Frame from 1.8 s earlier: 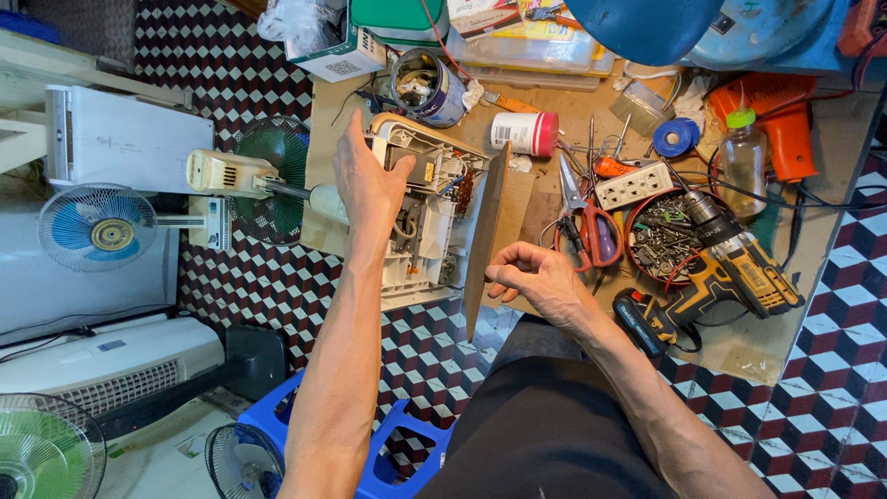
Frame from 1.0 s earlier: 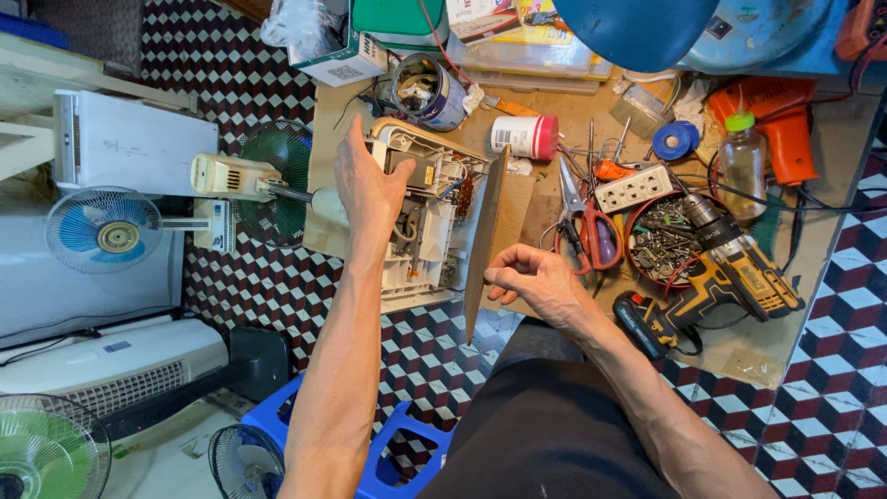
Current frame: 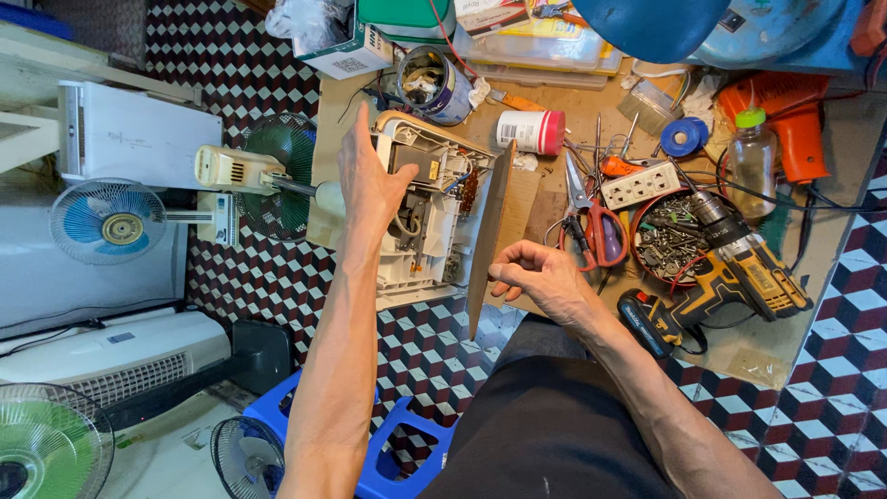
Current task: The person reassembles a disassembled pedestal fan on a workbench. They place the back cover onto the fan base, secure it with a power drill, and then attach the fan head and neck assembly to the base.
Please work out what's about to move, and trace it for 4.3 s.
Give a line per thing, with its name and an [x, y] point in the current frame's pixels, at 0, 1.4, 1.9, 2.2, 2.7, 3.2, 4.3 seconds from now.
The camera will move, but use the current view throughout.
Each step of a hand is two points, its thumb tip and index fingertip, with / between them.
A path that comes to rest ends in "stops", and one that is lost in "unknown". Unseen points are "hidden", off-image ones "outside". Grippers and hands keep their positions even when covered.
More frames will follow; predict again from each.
brown fan base back cover: [489, 237] [505, 235] [508, 236] [507, 235] [499, 235] stops
left hand: [415, 170]/[360, 105] [405, 158]/[358, 106] [401, 155]/[355, 107] [403, 156]/[356, 108] [402, 153]/[357, 105] [403, 152]/[357, 104] [353, 128]/[347, 107]
right hand: [497, 268]/[495, 272] [526, 271]/[524, 272] [529, 273]/[524, 272] [529, 272]/[523, 271] [521, 271]/[518, 270] stops

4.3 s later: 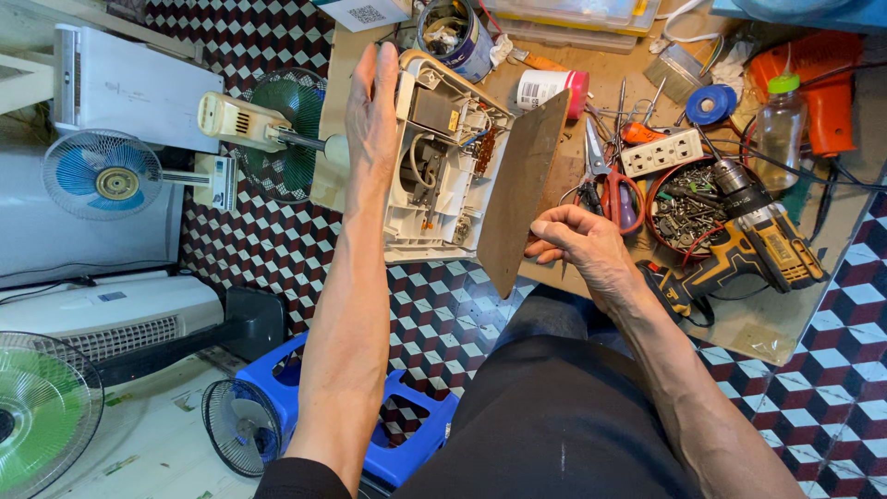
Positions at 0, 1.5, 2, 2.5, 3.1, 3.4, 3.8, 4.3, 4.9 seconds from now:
brown fan base back cover: [523, 191] [542, 181] [541, 183] [538, 182] [531, 187] [522, 204] [509, 215] [504, 217] [499, 211]
cream fan with base and neck: [438, 164] [452, 160] [454, 162] [448, 163] [448, 171] [438, 181] [423, 175] stops
left hand: [383, 58]/[373, 43] [377, 78]/[385, 69] [385, 104]/[391, 105] [377, 106]/[382, 103] [374, 104]/[383, 100] [356, 118]/[369, 111] [298, 191]/[301, 176] [434, 231]/[413, 205] [442, 209]/[434, 200]
right hand: [541, 225]/[536, 226] [546, 217]/[540, 217] [545, 219]/[540, 217] [548, 220]/[545, 221] [546, 222]/[543, 218] [547, 234]/[545, 231] [543, 238]/[545, 236] [527, 242]/[529, 240] [519, 239]/[522, 238]

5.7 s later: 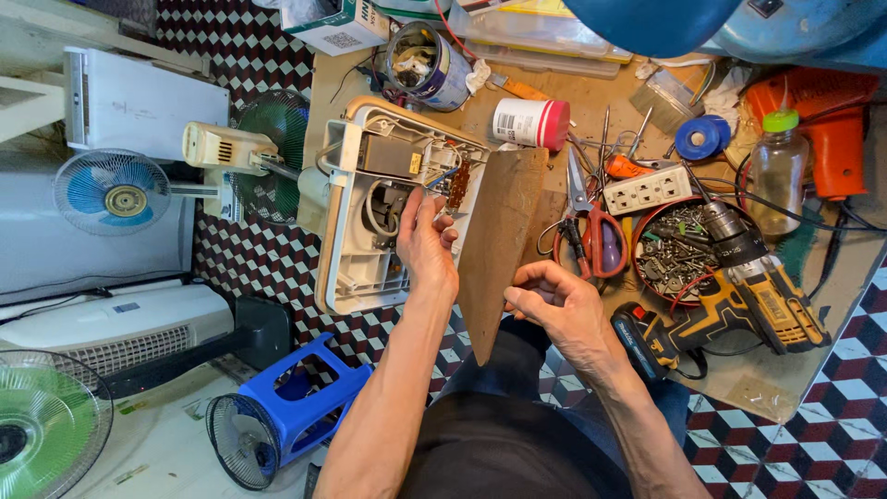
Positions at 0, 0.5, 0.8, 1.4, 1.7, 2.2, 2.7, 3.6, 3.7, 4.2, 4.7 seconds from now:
left hand: [427, 202]/[420, 190] [424, 194]/[417, 188] [415, 191]/[414, 189] [422, 193]/[424, 191] [436, 189]/[435, 187] [440, 186]/[443, 187] [445, 187]/[447, 187] [443, 192]/[442, 188] [442, 191]/[440, 189] [429, 186]/[436, 188] [425, 187]/[422, 186]

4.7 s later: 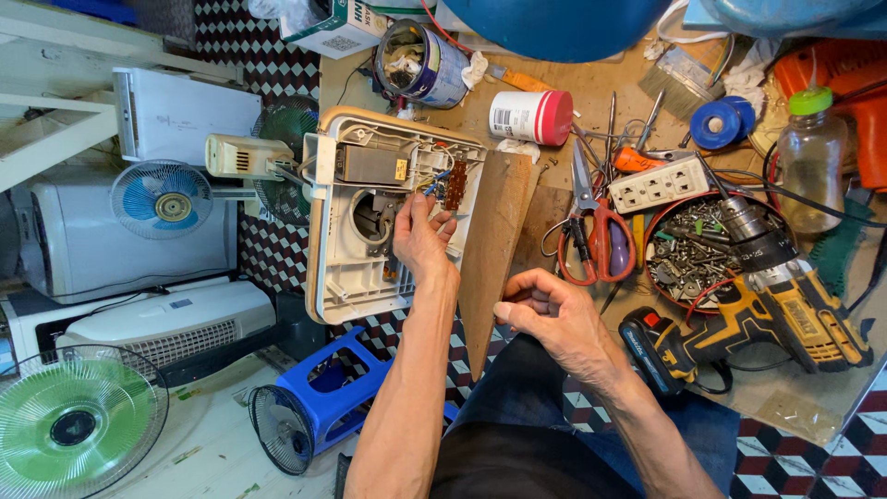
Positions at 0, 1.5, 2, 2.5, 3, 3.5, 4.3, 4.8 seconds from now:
left hand: [418, 197]/[418, 194] [420, 196]/[416, 196] [417, 197]/[418, 193] [417, 196]/[421, 195] [425, 198]/[426, 196] [442, 199]/[438, 188] stops

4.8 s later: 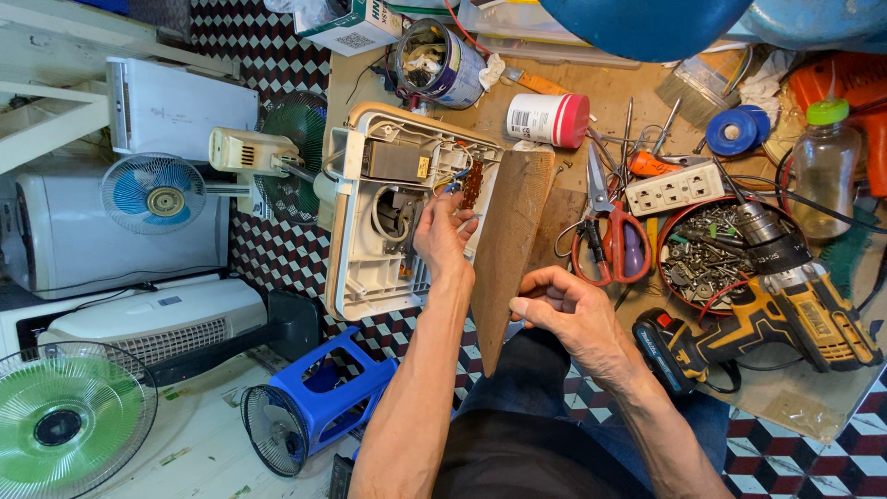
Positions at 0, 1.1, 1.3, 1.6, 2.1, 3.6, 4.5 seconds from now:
brown fan base back cover: [510, 248] [511, 247] [511, 247] [511, 246] [512, 248] [359, 236] [386, 239]
cream fan with base and neck: [410, 211] [410, 211] [410, 211] [410, 211] [410, 211] [317, 232] [340, 230]
left hand: [444, 196]/[445, 191] [442, 187]/[447, 192] [451, 187]/[457, 194] [468, 175]/[473, 178] [465, 173]/[473, 176] [329, 262]/[310, 215] [348, 245]/[324, 213]
right hand: [519, 305]/[518, 291] [523, 303]/[522, 290] [523, 303]/[522, 290] [521, 304]/[521, 291] [520, 308]/[520, 293] [363, 257]/[381, 256] [430, 258]/[442, 213]

